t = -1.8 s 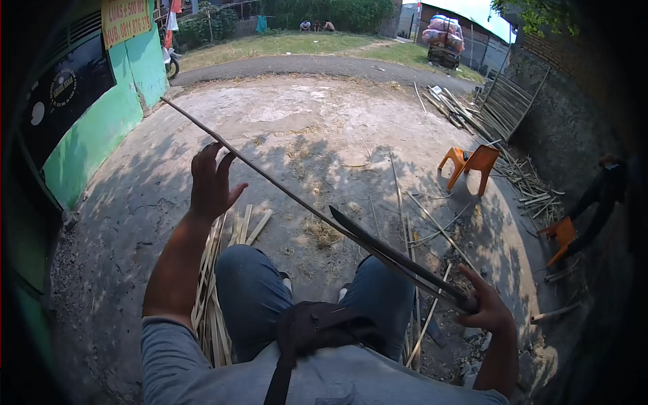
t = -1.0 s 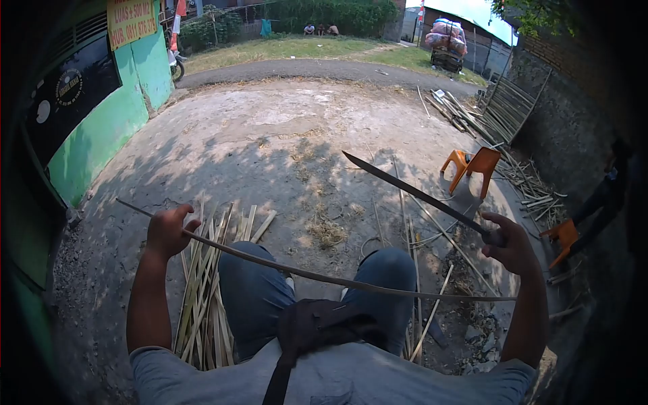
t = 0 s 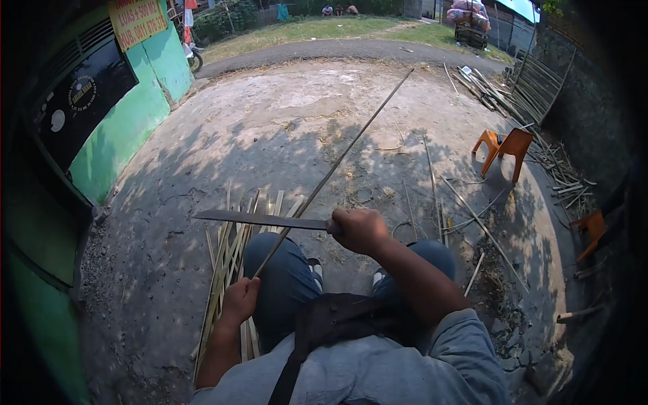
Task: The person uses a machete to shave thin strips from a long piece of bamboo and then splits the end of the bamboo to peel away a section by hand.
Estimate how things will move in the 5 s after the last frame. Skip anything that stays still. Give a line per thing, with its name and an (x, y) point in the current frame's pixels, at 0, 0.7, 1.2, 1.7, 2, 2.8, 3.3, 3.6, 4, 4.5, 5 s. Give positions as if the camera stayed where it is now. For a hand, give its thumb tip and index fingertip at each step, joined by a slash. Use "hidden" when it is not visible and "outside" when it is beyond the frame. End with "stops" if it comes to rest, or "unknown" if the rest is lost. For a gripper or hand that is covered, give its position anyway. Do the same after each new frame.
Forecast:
machete with wooden handle: (283, 222) (304, 193) (302, 196) (293, 214) (300, 205) (289, 224) (300, 206) (336, 159) (301, 211) (301, 212) (322, 172)
long thin bamboo strip: (319, 188) (322, 191) (319, 192) (315, 198) (311, 203) (314, 204) (319, 206) (319, 207) (326, 203) (329, 199) (332, 196)
right hand: (333, 227)/(341, 223) (351, 199)/(358, 200) (349, 206)/(356, 207) (344, 211)/(350, 212) (346, 208)/(353, 210) (339, 221)/(344, 220) (349, 215)/(353, 215) (369, 191)/(372, 191) (353, 207)/(357, 205) (355, 206)/(361, 206) (370, 193)/(375, 195)

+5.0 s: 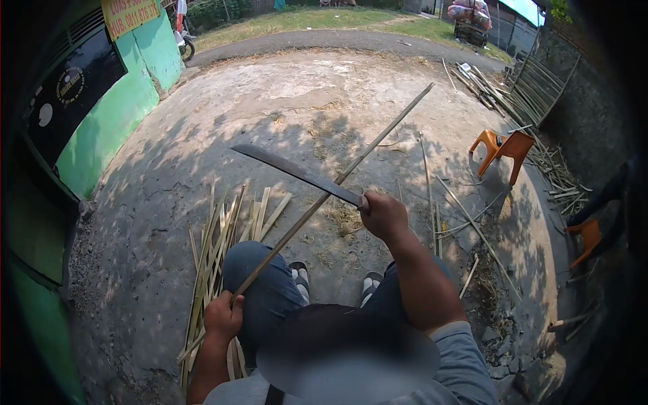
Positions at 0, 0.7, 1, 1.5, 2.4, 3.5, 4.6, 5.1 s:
machete with wooden handle: (308, 177) (311, 171) (331, 147) (293, 215) (349, 141) (335, 145) (291, 183) (270, 235)
long thin bamboo strip: (318, 204) (317, 197) (315, 197) (319, 191) (317, 187) (317, 193) (313, 195) (307, 212)
right hand: (361, 203)/(368, 205) (368, 197)/(373, 199) (381, 184)/(387, 184) (358, 204)/(362, 204) (382, 184)/(385, 188) (372, 188)/(374, 191) (346, 209)/(352, 209) (331, 230)/(338, 230)

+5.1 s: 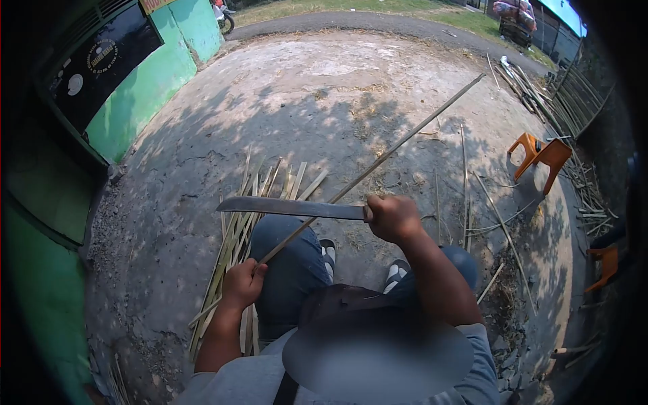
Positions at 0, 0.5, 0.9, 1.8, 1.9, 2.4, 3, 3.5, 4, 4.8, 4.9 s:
machete with wooden handle: (306, 209) (323, 192) (393, 124) (423, 124) (428, 125) (453, 131) (476, 137) (465, 145) (459, 137) stops
long thin bamboo strip: (346, 189) (353, 188) (350, 186) (366, 182) (371, 185) (382, 200) (384, 192) (390, 190) (389, 192) (381, 198) (380, 200)
left hand: (267, 265)/(253, 274) (270, 264)/(255, 274) (265, 264)/(250, 275) (269, 269)/(255, 281) (272, 272)/(255, 284) (285, 279)/(268, 287) (239, 240)/(212, 214) (106, 386)/(50, 313) (151, 385)/(107, 308) (180, 349)/(151, 243) (292, 278)/(263, 231)
right hand: (369, 211)/(376, 211) (379, 208)/(384, 206) (416, 178)/(418, 180) (399, 177)/(399, 179) (398, 174)/(396, 178) (415, 168)/(430, 156) (427, 168)/(445, 156) (425, 170)/(442, 159) (419, 171)/(435, 156) stops

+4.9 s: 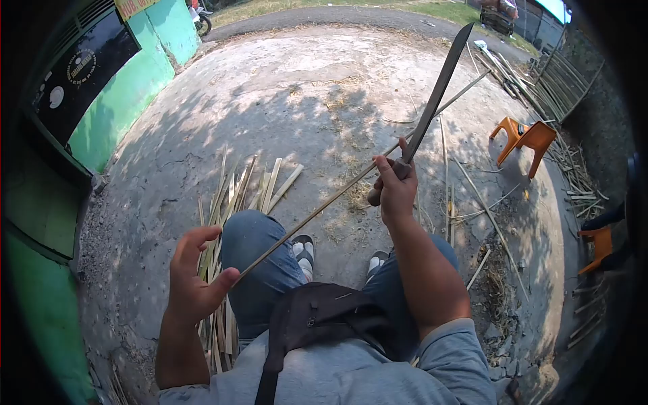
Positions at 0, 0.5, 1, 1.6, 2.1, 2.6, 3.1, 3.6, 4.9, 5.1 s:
machete with wooden handle: (426, 119) (423, 114) (415, 119) (411, 115) (403, 118) (400, 125) (398, 126) (397, 127) (399, 122) (399, 119)
long thin bamboo strip: (342, 190) (331, 201) (332, 202) (355, 179) (359, 173) (358, 176) (356, 176) (355, 176) (347, 188) (339, 195)
left hand: (242, 275)/(214, 229) (255, 279)/(243, 264) (269, 328)/(292, 303) (289, 323)/(286, 304) (189, 324)/(188, 304) (210, 321)/(200, 312) (195, 318)/(180, 302) (192, 317)/(176, 303) (291, 282)/(285, 267) (304, 291)/(304, 273)
right hand: (380, 158)/(399, 141) (373, 158)/(393, 140) (373, 159)/(391, 142) (373, 159)/(390, 141) (370, 161)/(385, 143) (370, 163)/(385, 144) (369, 163)/(383, 144) stops

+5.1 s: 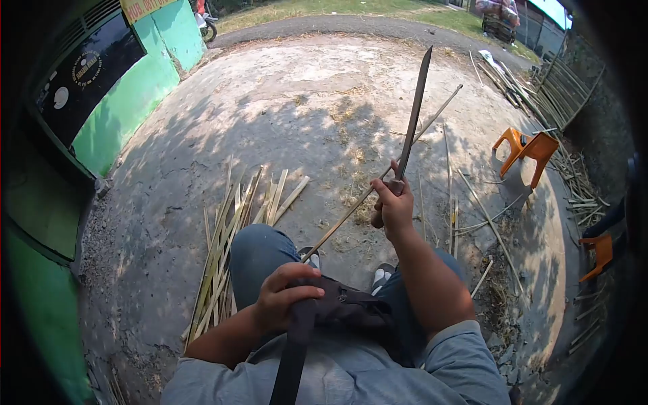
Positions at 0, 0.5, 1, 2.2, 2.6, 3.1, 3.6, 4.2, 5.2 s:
machete with wooden handle: (409, 138) (407, 142) (408, 142) (393, 148) (391, 150) (401, 145) (366, 129) (312, 162) (304, 184)
long thin bamboo strip: (349, 212) (346, 219) (345, 222) (352, 210) (350, 212) (362, 200) (355, 181) (326, 183) (313, 209)
left hand: (318, 307)/(319, 290) (264, 400)/(255, 366) (200, 402)/(199, 361) (119, 371)/(88, 267) (134, 354)/(102, 238) (305, 293)/(274, 242) (287, 273)/(280, 278) (272, 268)/(265, 274) (237, 301)/(233, 311)
right hand: (375, 181)/(390, 163) (374, 185)/(389, 168) (375, 185)/(391, 168) (367, 187)/(382, 170) (366, 187)/(382, 170) (374, 185)/(388, 169) (382, 190)/(400, 164) (366, 196)/(371, 199) (357, 206)/(363, 207)

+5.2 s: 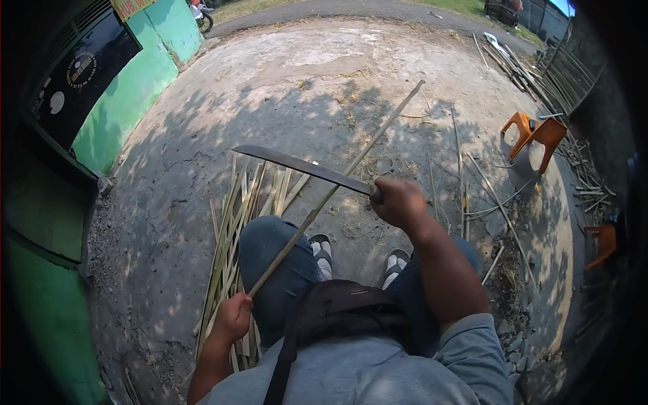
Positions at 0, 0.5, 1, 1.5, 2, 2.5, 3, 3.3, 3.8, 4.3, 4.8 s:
machete with wooden handle: (317, 171) (317, 167) (319, 163) (320, 159) (305, 174) (312, 157) (301, 201) (295, 206) (288, 215) stops
long thin bamboo strip: (327, 197) (322, 187) (320, 186) (322, 185) (317, 182) (317, 180) (322, 188) (321, 188) (322, 190) (325, 190) (326, 187)
right hand: (373, 194)/(380, 194) (375, 190)/(380, 192) (376, 187)/(380, 190) (380, 176)/(384, 180) (369, 184)/(374, 187) (372, 177)/(375, 179) (366, 195)/(371, 197) (360, 204)/(365, 203) (348, 210)/(354, 208) stops

